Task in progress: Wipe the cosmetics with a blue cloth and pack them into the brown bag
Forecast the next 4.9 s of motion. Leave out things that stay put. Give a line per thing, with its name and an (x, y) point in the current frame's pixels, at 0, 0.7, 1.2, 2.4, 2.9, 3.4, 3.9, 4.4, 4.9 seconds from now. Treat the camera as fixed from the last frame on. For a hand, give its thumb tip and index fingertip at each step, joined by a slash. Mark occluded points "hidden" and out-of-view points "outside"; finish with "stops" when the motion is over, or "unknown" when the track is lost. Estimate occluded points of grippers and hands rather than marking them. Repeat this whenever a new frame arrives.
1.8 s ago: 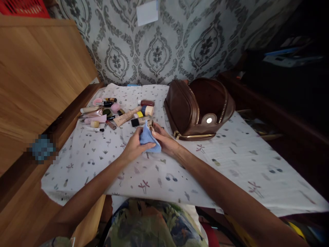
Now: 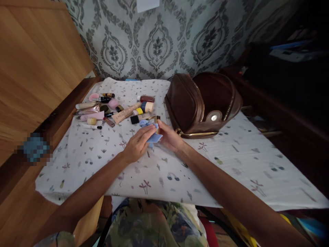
blue cloth: (153, 135) (151, 135) (144, 135) (146, 130) (140, 138) (138, 128) (167, 110) (163, 125) (163, 126)
square gold compact: (156, 124) (157, 124) (158, 126) (158, 122) (147, 126) (151, 124) (212, 82) (206, 66) (213, 70)
left hand: (149, 140)/(157, 128) (148, 139)/(155, 134) (145, 134)/(146, 129) (146, 136)/(151, 131) (144, 131)/(143, 125) (138, 114)/(139, 118) (171, 91)/(166, 100) (167, 112)/(161, 121) (169, 115)/(163, 122)
right hand: (157, 120)/(153, 124) (163, 115)/(154, 119) (159, 119)/(156, 121) (164, 115)/(160, 117) (154, 123)/(152, 122) (158, 123)/(158, 125) (225, 77)/(216, 87) (214, 57)/(215, 59) (224, 65)/(224, 53)

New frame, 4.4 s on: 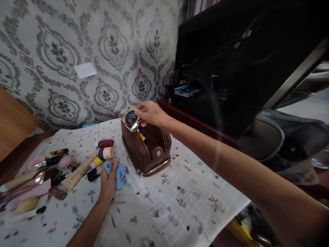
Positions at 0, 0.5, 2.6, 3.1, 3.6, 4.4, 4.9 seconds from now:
blue cloth: (118, 175) (120, 176) hidden hidden (112, 172) (90, 161) (90, 162)
square gold compact: (132, 119) (141, 118) hidden hidden hidden hidden hidden
right hand: (134, 113)/(136, 114) (145, 114)/(142, 106) (113, 210)/(119, 216) (92, 233)/(99, 236) (88, 216)/(98, 220) (92, 207)/(102, 213) (95, 207)/(102, 212)

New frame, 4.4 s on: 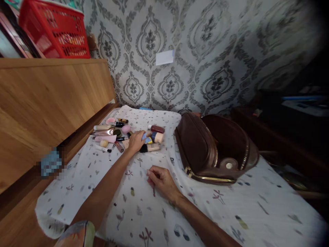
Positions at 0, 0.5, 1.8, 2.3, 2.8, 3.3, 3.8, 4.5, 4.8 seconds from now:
blue cloth: (143, 137) (144, 138) (120, 130) (153, 176) (155, 170) (136, 159) (137, 158) (149, 167) (146, 164)
black bottle with silver cap: (118, 124) (118, 124) (124, 119) (164, 157) (160, 168) (145, 160) (152, 162) (156, 163) (154, 162)
left hand: (143, 137)/(145, 134) (142, 136)/(144, 134) (125, 122)/(120, 123) (152, 163)/(159, 157) (164, 154)/(162, 158) (137, 139)/(138, 144) (139, 139)/(139, 144) (154, 153)/(151, 154) (147, 149)/(147, 148)
right hand: (145, 171)/(150, 180) (146, 172)/(150, 179) (147, 170)/(150, 176) (167, 150)/(159, 153) (149, 175)/(152, 167) (151, 169)/(154, 163) (159, 162)/(161, 159) stops

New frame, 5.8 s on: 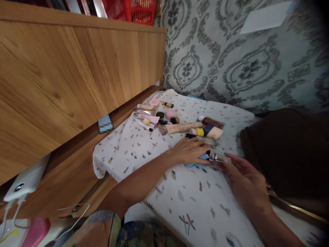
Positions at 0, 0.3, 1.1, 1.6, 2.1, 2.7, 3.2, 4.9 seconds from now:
blue cloth: (199, 161) (208, 160) (203, 157) (205, 158) (205, 157) (201, 150) (292, 143) (312, 165)
black bottle with silver cap: (214, 157) (220, 158) (231, 157) (230, 157) (230, 155) (248, 152) hidden hidden
left hand: (211, 164)/(208, 150) (218, 165)/(213, 152) (211, 139)/(211, 147) (211, 142)/(211, 142) (210, 140)/(210, 142) (210, 130)/(204, 135) (326, 123)/(319, 122) (327, 146)/outside
right hand: (220, 158)/(223, 155) (227, 155)/(223, 159) (248, 156)/(241, 161) (247, 155)/(241, 164) (253, 153)/(240, 154) (287, 159)/(264, 154) unknown

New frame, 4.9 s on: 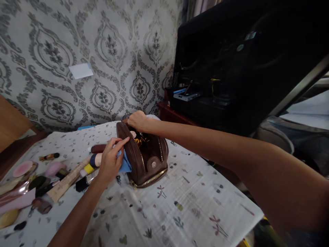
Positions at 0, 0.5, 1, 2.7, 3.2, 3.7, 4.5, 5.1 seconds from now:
blue cloth: (124, 163) (122, 148) (121, 133) (124, 136) (124, 136) (124, 135) (98, 174) (90, 192)
left hand: (121, 148)/(129, 138) (123, 132)/(129, 129) (130, 123)/(130, 125) (131, 126)/(139, 121) (131, 126)/(139, 121) (132, 124)/(137, 120) (100, 157)/(104, 153) (87, 176)/(90, 170)

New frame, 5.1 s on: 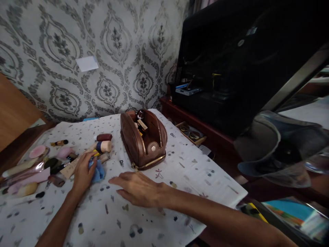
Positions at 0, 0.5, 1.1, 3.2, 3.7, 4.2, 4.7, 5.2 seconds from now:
blue cloth: (98, 171) (102, 171) (96, 169) hidden hidden (133, 131) (120, 146) (102, 179)
left hand: (96, 157)/(97, 154) (100, 165)/(103, 157) (90, 162)/(96, 154) (134, 133)/(136, 130) (135, 128)/(134, 127) (143, 125)/(140, 121) (118, 132)/(122, 131) (100, 170)/(103, 170)
right hand: (118, 192)/(110, 184) (106, 180)/(101, 172) (124, 136)/(117, 134) (147, 115)/(144, 115) (148, 115)/(144, 116) (148, 114)/(145, 114) (142, 135)/(134, 135) (110, 167)/(105, 165)

